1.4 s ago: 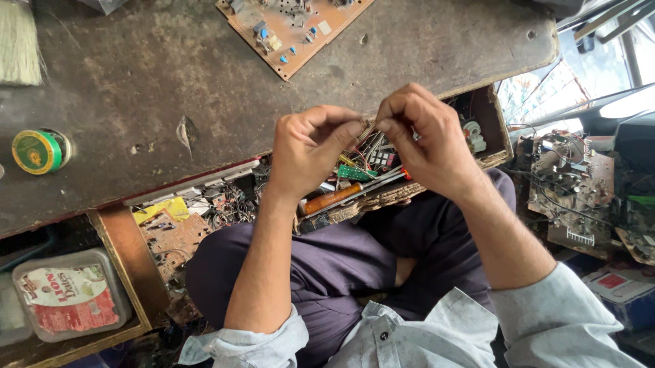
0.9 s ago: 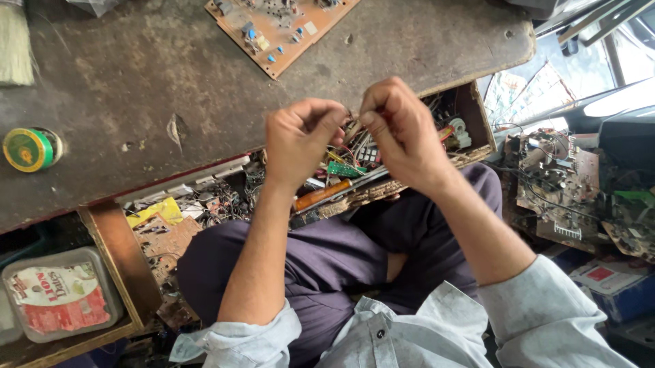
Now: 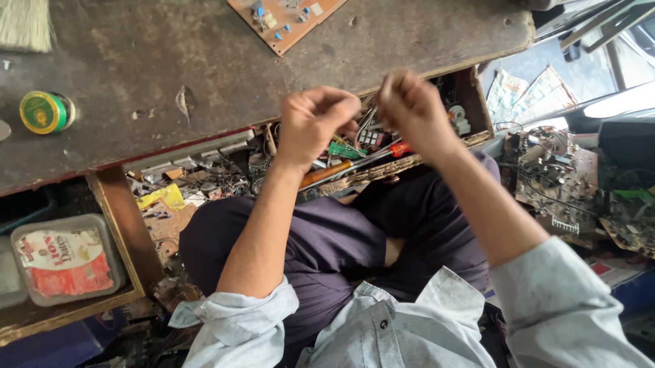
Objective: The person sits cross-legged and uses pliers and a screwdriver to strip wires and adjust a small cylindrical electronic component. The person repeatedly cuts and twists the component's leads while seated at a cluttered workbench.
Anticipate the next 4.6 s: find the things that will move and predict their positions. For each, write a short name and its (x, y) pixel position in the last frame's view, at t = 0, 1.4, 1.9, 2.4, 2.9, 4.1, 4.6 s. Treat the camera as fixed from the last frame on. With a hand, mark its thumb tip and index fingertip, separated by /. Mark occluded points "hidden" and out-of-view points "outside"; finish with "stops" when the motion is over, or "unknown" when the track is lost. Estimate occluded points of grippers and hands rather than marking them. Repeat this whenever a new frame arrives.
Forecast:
small black cylindrical coil component: hidden (306, 58) (323, 65) (335, 68) (335, 70) (326, 67) (347, 88)
left hand: (352, 104)/(356, 105) (300, 63)/(297, 54) (321, 72)/(308, 47) (330, 75)/(318, 45) (332, 73)/(329, 61) (330, 82)/(326, 58) (351, 92)/(351, 77)
right hand: (377, 82)/(379, 89) (444, 16)/(439, 12) (460, 35)/(459, 36) (364, 91)/(361, 77) (349, 92)/(345, 74) (397, 72)/(396, 63) (345, 149)/(346, 141)

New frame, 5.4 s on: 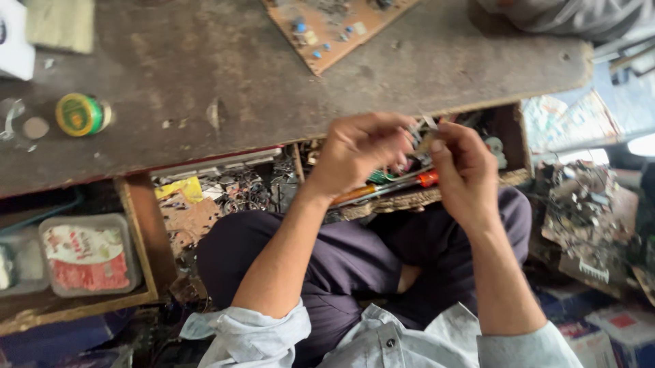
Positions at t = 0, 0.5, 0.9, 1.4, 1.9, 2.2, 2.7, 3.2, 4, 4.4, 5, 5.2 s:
small black cylindrical coil component: (411, 132) (412, 207) (415, 206) (416, 207) hidden hidden hidden (404, 120) (403, 121) (403, 123) (412, 128) (411, 128)
thin flat metal scraping tool: (434, 129) (332, 102) (340, 114) (479, 46) (462, 112) (458, 118) (447, 129) (433, 143) (433, 144) (432, 148) (422, 143) (422, 142)
left hand: (405, 146)/(414, 130) (407, 209)/(414, 201) (407, 207)/(415, 200) (405, 205)/(414, 198) (407, 199)/(415, 189) (406, 199)/(415, 189) (415, 156)/(421, 142) (399, 127)/(406, 110) (401, 129)/(408, 105) (398, 128)/(412, 107) (402, 130)/(409, 118) (401, 129)/(408, 118)
right hand: (435, 143)/(437, 127) (345, 96)/(316, 71) (358, 107)/(324, 81) (473, 52)/(468, 36) (454, 117)/(448, 90) (453, 118)/(446, 91) (492, 31)/(504, 26) (438, 155)/(434, 141) (435, 159)/(437, 143) (432, 160)/(436, 145) (426, 153)/(424, 147) (425, 151)/(420, 145)

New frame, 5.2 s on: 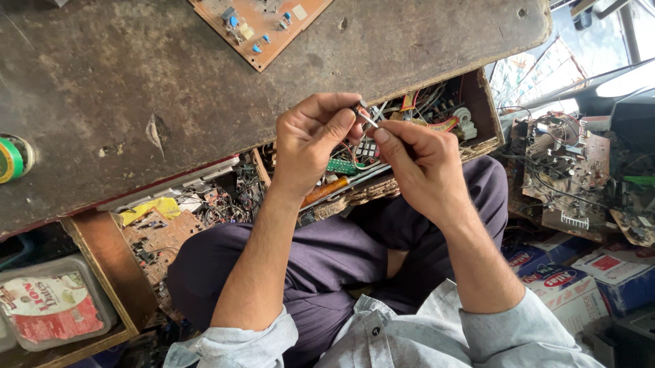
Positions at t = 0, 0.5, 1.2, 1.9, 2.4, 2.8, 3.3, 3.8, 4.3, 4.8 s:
small black cylindrical coil component: (360, 109) (360, 112) (341, 100) (336, 101) (341, 103) (342, 103) (339, 103) (367, 109) (360, 116) (348, 105)
thin flat metal scraping tool: (374, 124) (375, 123) (355, 116) (400, 91) (357, 119) (357, 115) (362, 113) (390, 101) (371, 120) (375, 125)
left hand: (350, 113)/(356, 99) (353, 119)/(358, 103) (341, 111)/(338, 96) (340, 112)/(332, 97) (345, 117)/(337, 99) (350, 116)/(339, 100) (347, 115)/(334, 97) (359, 124)/(357, 107) (357, 124)/(361, 112) (336, 114)/(341, 101)
right hand: (378, 133)/(373, 127) (381, 133)/(376, 131) (358, 122)/(355, 117) (402, 104)/(387, 98) (363, 130)/(363, 119) (359, 126)/(360, 114) (365, 125)/(365, 117) (371, 115)/(374, 105) (367, 127)/(372, 107) (377, 143)/(375, 122)

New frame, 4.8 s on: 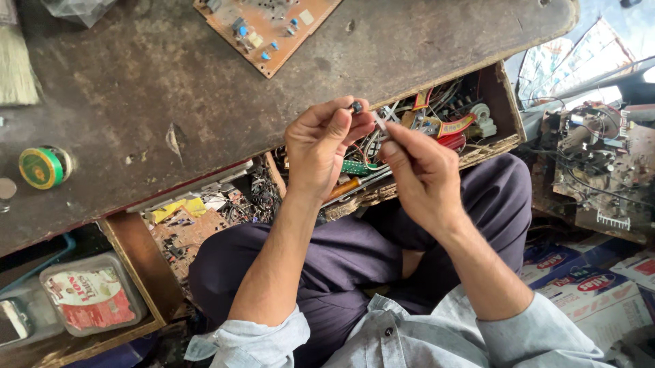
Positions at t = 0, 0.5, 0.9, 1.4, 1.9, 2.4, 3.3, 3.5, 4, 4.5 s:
small black cylindrical coil component: (356, 106) (360, 110) (359, 109) (353, 105) (346, 102) (349, 102) (353, 102) (354, 101) (340, 96) (339, 101)
thin flat metal scraping tool: (383, 126) (372, 133) (371, 133) (366, 129) (357, 126) (375, 109) (364, 125) (366, 123) (353, 119) (385, 104)
left hand: (344, 116)/(349, 102) (353, 121)/(351, 105) (352, 121)/(350, 106) (351, 117)/(348, 102) (348, 115)/(341, 102) (345, 113)/(341, 99) (347, 115)/(343, 98) (355, 114)/(349, 100) (344, 110)/(338, 101) (336, 111)/(333, 96)
right hand: (385, 143)/(383, 122) (382, 145)/(373, 135) (380, 143)/(362, 136) (371, 140)/(363, 130) (359, 139)/(352, 126) (372, 128)/(366, 115) (373, 138)/(360, 130) (372, 135)/(360, 129) (358, 129)/(354, 116) (389, 126)/(379, 111)

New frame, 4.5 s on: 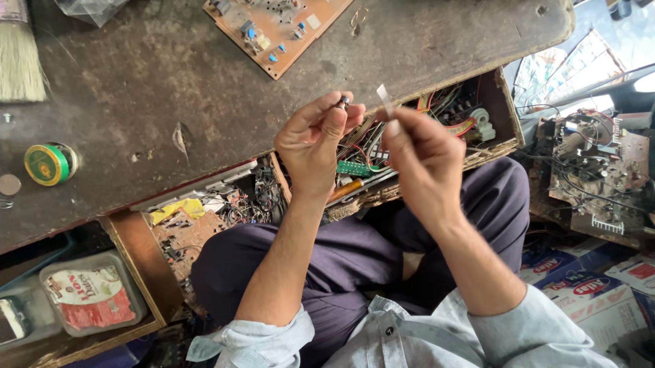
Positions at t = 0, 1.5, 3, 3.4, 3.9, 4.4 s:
small black cylindrical coil component: (343, 102) (338, 113) (340, 106) (345, 105) (353, 109) (360, 118)
thin flat metal scraping tool: (388, 105) (395, 112) (389, 120) (378, 128) (369, 128) (371, 131)
left hand: (339, 113)/(337, 98) (325, 109)/(339, 108) (339, 113)/(347, 96) (339, 113)/(349, 93) (350, 121)/(357, 97) (354, 126)/(364, 107)
right hand: (392, 127)/(382, 113) (395, 132)/(387, 113) (394, 132)/(373, 129) (385, 139)/(379, 128) (377, 137)/(371, 127) (378, 140)/(373, 132)

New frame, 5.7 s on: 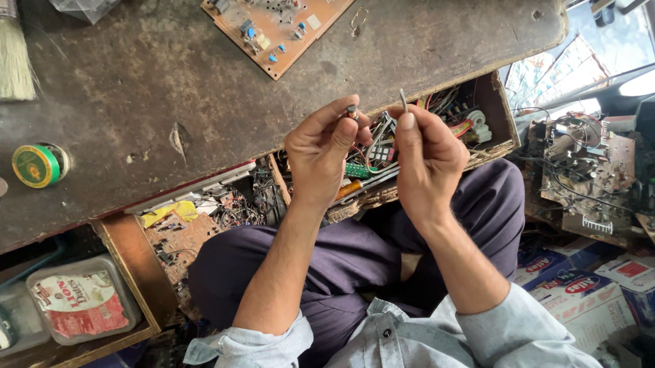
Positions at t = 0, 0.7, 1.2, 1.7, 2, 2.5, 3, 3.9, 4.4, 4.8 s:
small black cylindrical coil component: (352, 111) (360, 119) (363, 120) (367, 123) (364, 122) (366, 122) (370, 127) stops
thin flat metal scraping tool: (405, 106) (378, 138) (380, 138) (380, 140) (378, 138) (379, 136) hidden hidden hidden hidden
left hand: (353, 125)/(353, 101) (363, 135)/(360, 106) (367, 136)/(362, 107) (370, 137)/(365, 110) (368, 137)/(362, 112) (369, 134)/(366, 112) (373, 132)/(376, 117) (366, 135)/(363, 120) (370, 139)/(367, 123) (366, 132)/(370, 122)
right hand: (405, 119)/(396, 110) (381, 147)/(378, 134) (385, 149)/(382, 136) (386, 149)/(384, 138) (383, 148)/(383, 136) (381, 144)/(383, 135) (430, 127)/(415, 140) (387, 136)/(385, 128) (380, 144)/(380, 137) (377, 137)/(379, 133)

